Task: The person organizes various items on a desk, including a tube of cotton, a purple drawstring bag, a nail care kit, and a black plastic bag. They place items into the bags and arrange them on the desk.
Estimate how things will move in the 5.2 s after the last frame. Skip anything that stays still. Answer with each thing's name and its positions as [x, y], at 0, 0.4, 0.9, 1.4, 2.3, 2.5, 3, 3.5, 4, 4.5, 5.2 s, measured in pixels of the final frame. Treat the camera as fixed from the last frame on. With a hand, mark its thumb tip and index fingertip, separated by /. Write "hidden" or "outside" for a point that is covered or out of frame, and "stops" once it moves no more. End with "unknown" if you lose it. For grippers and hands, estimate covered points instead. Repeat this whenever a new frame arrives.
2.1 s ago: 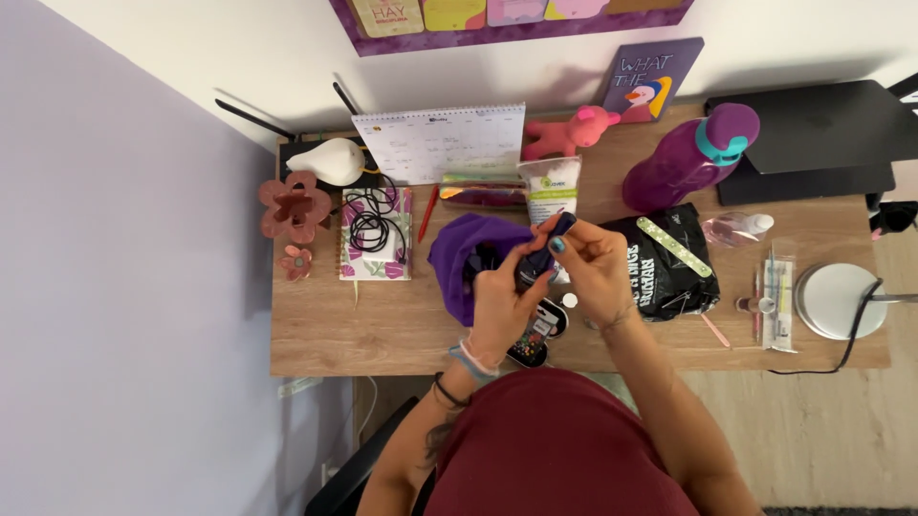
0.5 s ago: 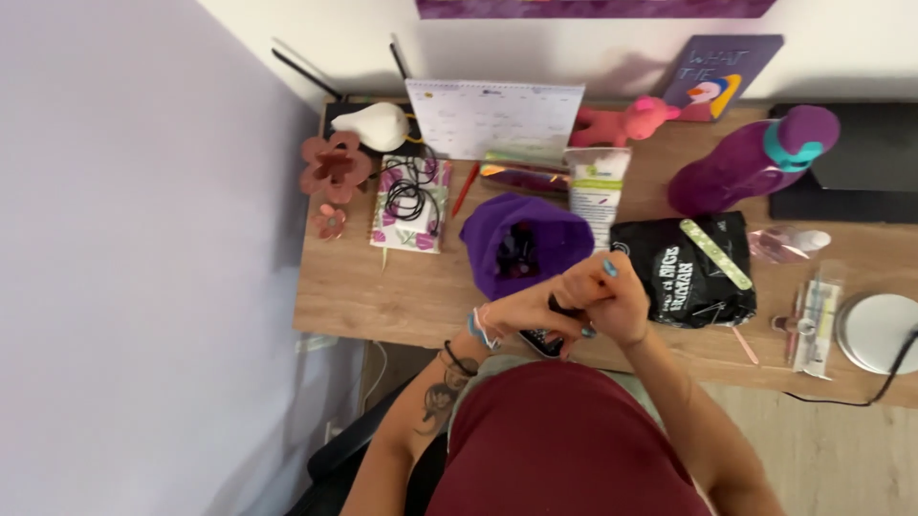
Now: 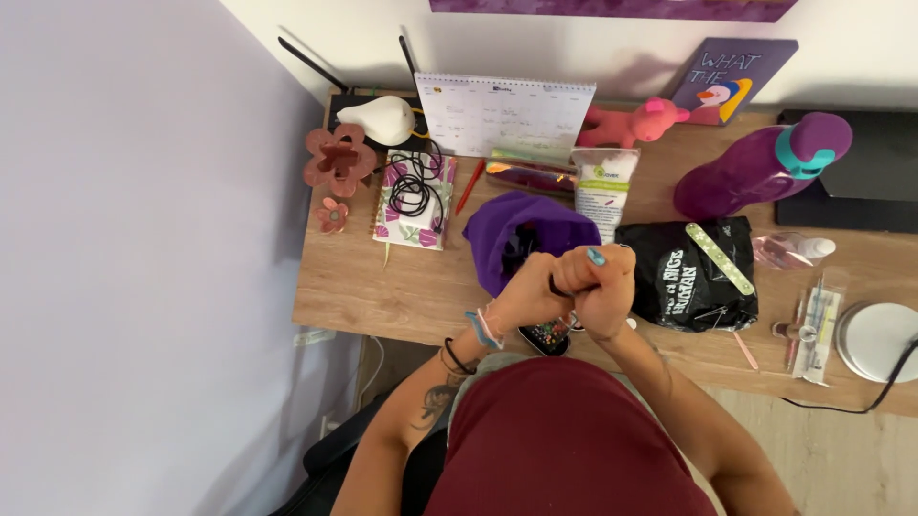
purple drawstring bag: [519, 238] [519, 238] [519, 238] [530, 242] [517, 254] [517, 254] [517, 254] [517, 254] [517, 254] [515, 277] [515, 268]
dark navy nail polish bottle: [558, 287] [557, 263] [542, 256] [527, 241] hidden hidden hidden hidden hidden hidden hidden
blue-grey nail polish bottle with white cap: [617, 271] [617, 271] [617, 271] [617, 271] [619, 285] [625, 273] [537, 279] [535, 255] [537, 260] [543, 269] [538, 280]
left hand: [584, 300]/[563, 306] [569, 257]/[548, 271] [534, 284]/[527, 254] [493, 261]/[513, 222] [582, 309]/[594, 300] [573, 305]/[581, 278] [562, 310]/[540, 300] [539, 270]/[531, 255] [550, 283]/[537, 272] [509, 305]/[501, 271] [514, 273]/[496, 254]
right hand: [586, 251]/[599, 288] [583, 216]/[583, 258] [566, 256]/[564, 249] [552, 258]/[540, 231] [606, 306]/[609, 285] [600, 309]/[616, 283] [541, 272]/[562, 283] [546, 235]/[565, 252] [545, 246]/[560, 262] [565, 274]/[561, 280] [541, 292]/[538, 278]

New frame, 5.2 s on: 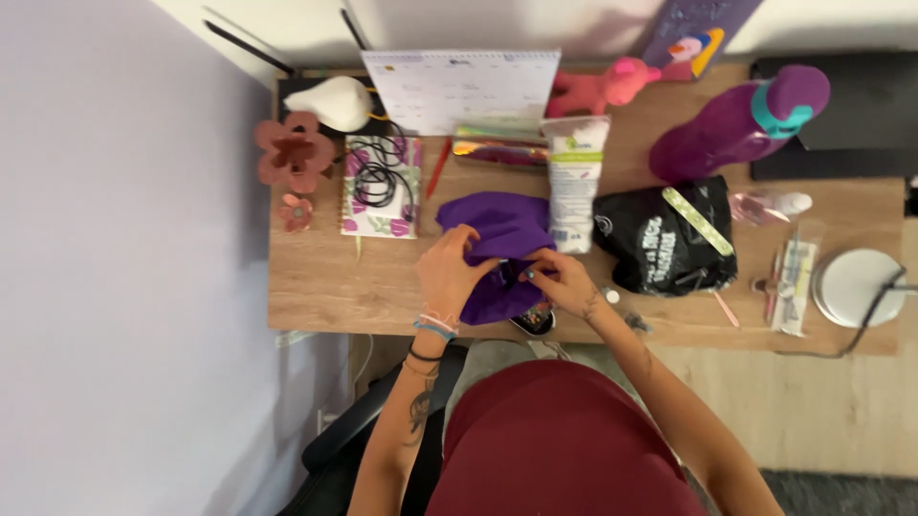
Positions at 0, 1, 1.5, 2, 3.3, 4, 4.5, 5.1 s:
purple drawstring bag: [498, 252] [488, 271] [488, 271] [488, 271] [492, 270] [495, 268] [499, 282] [499, 282]
glitter nail polish bottle with white cap: [611, 297] [609, 300] [606, 319] [653, 365] [533, 332] hidden hidden hidden
left hand: [497, 262]/[476, 244] [613, 306]/[615, 283] [618, 330]/[612, 307] [674, 394]/[651, 375] [491, 347]/[486, 346] [474, 347]/[479, 321] [622, 349]/[640, 328] [646, 327]/[640, 311]
right hand: [526, 277]/[522, 261] [667, 329]/[666, 320] [643, 327]/[646, 304] [663, 398]/[659, 366] [540, 327]/[550, 350] [522, 334]/[510, 332] [659, 318]/[660, 304] [698, 347]/[700, 322]

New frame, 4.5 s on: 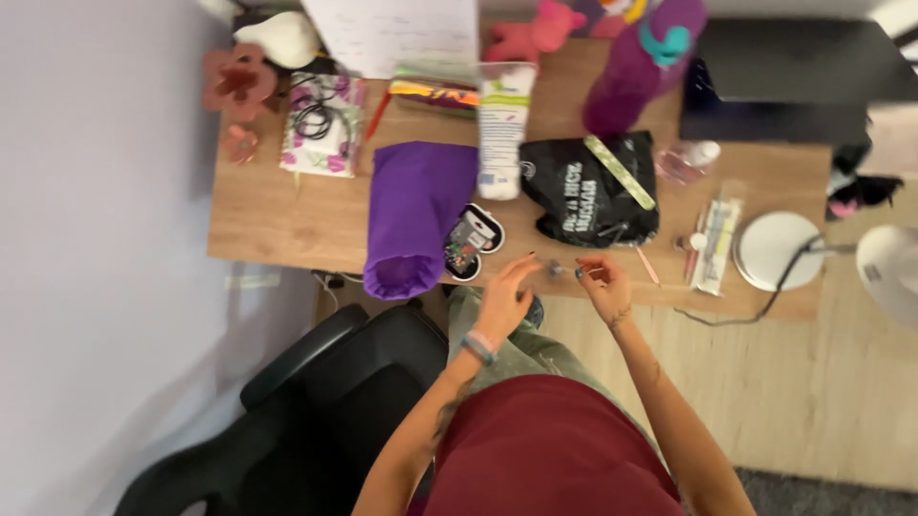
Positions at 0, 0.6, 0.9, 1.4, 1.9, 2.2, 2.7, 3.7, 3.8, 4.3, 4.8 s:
grey nail polish bottle with silver cap: [556, 269] [552, 268] [575, 273] [575, 329] [554, 283] [508, 261] [426, 285] hidden hidden hidden hidden
left hand: [527, 288]/[543, 266] [557, 273]/[555, 259] [585, 294]/[591, 289] [576, 365]/[578, 351] [565, 293]/[564, 288] [527, 264]/[515, 244] [427, 303]/[419, 296] [470, 281]/[472, 271] [499, 280]/[505, 269] [654, 294]/[673, 286] [629, 283]/[645, 261]
right hand: [577, 271]/[579, 257] [600, 291]/[604, 268] [578, 258]/[563, 263] [579, 269]/[595, 292] [585, 225]/[581, 280] [527, 201]/[531, 247] [440, 272]/[436, 256] [543, 269]/[528, 263] [565, 270]/[550, 262] [674, 282]/[697, 262] [674, 252]/[678, 232]

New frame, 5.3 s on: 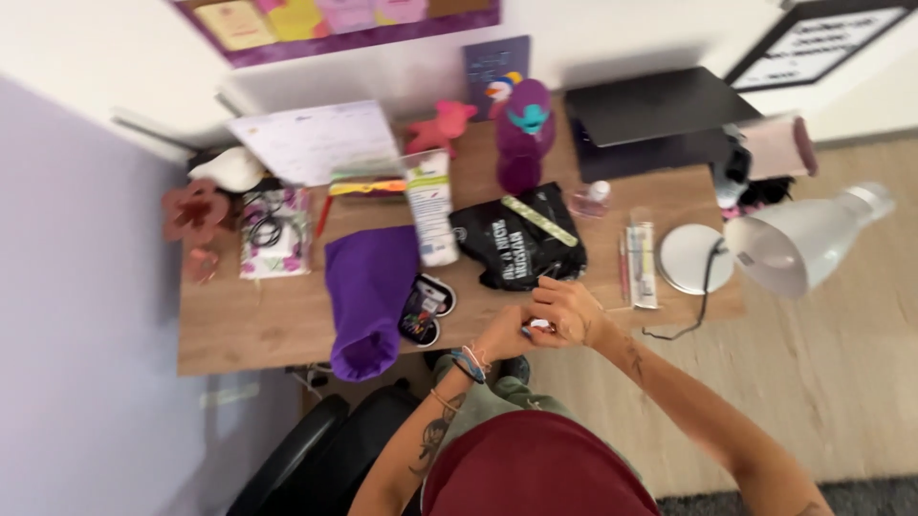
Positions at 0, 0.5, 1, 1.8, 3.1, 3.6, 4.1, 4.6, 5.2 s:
purple drawstring bag: [370, 297] [370, 297] [370, 297] [360, 274] [335, 246] [344, 268] stops
mauve nail polish bottle with white cap: [538, 327] [460, 305] [419, 324] [343, 313] hidden hidden hidden hidden hidden
packet of colorful nail gems: [423, 308] [423, 308] [423, 308] [423, 308] [423, 308] [415, 306] [427, 312] [437, 316] [480, 322]
left hand: [542, 338]/[541, 330] [467, 317]/[460, 318] [415, 344]/[407, 327] [323, 320]/[321, 292] [287, 275]/[304, 243] [353, 315]/[355, 306] [417, 343]/[412, 306] [407, 328]/[402, 310] [423, 354]/[397, 338]
right hand: [522, 331]/[541, 322] [456, 298]/[477, 309] [428, 308]/[445, 325] [353, 322]/[357, 308] [358, 250]/[350, 236] [429, 296]/[437, 282] [422, 345]/[434, 293] [450, 317]/[453, 301] [485, 318]/[479, 303]

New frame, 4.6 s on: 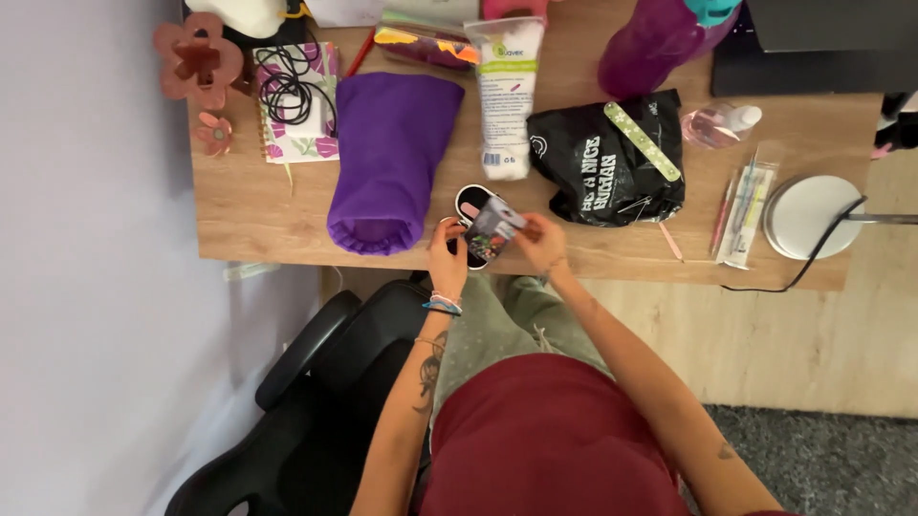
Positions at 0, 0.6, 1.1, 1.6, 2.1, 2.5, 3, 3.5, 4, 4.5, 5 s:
packet of colorful nail gems: [492, 228] [545, 247] [554, 246] stops
oval manicure kit case: [475, 225] [477, 224] [493, 225] [517, 230] [632, 278] [651, 261] [657, 279] [599, 329] [485, 361] [506, 302] [485, 208]
thin metal manicure tool: hidden [479, 237] [488, 236] [511, 231] [619, 278] [638, 259] [645, 275] [590, 327] [475, 360] [499, 299] [477, 209]
left hand: [461, 241]/[458, 220] [473, 269]/[447, 248] [476, 250]/[459, 241] [508, 248]/[493, 230] [612, 305]/[607, 259] [636, 291]/[635, 252] [649, 290]/[641, 269] [580, 342]/[585, 330] [467, 376]/[468, 360] [490, 315]/[487, 300] [478, 224]/[453, 214]
right hand: [507, 233]/[514, 215] [551, 243]/[551, 227] [522, 215]/[529, 194] [550, 248]/[550, 237] [646, 293]/[675, 257] [693, 274]/[755, 234] [681, 294]/[709, 286] [618, 355]/[645, 338] [499, 396]/[528, 383] [524, 348]/[547, 334] [535, 274]/[548, 258]

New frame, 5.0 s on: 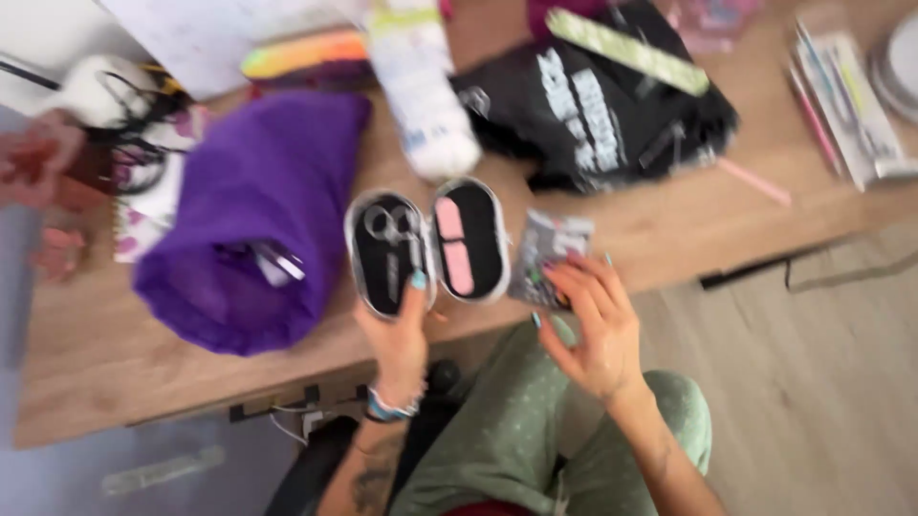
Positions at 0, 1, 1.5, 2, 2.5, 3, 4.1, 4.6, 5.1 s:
oval manicure kit case: [427, 248] [453, 254] [446, 254] [456, 254] [472, 241] [466, 243] [439, 242] [430, 245] [409, 244]
thin metal manicure tool: [416, 252] [428, 239] [433, 236] [450, 240] [462, 192] [484, 167] [484, 194] [483, 206] [454, 211]
left hand: [419, 270]/[383, 273] [449, 271]/[435, 281] [439, 260]/[422, 257] [441, 262]/[418, 253] [422, 254]/[431, 253] [437, 251]/[420, 242] [407, 269]/[384, 261] [397, 266]/[375, 264] [382, 269]/[357, 269]
right hand: [536, 315]/[547, 273] [449, 219]/[429, 194] [439, 229]/[428, 208] [463, 216]/[463, 211] [480, 157]/[487, 144] [497, 139]/[505, 130] [487, 158]/[494, 141] [475, 175]/[479, 159] [466, 206]/[457, 194]

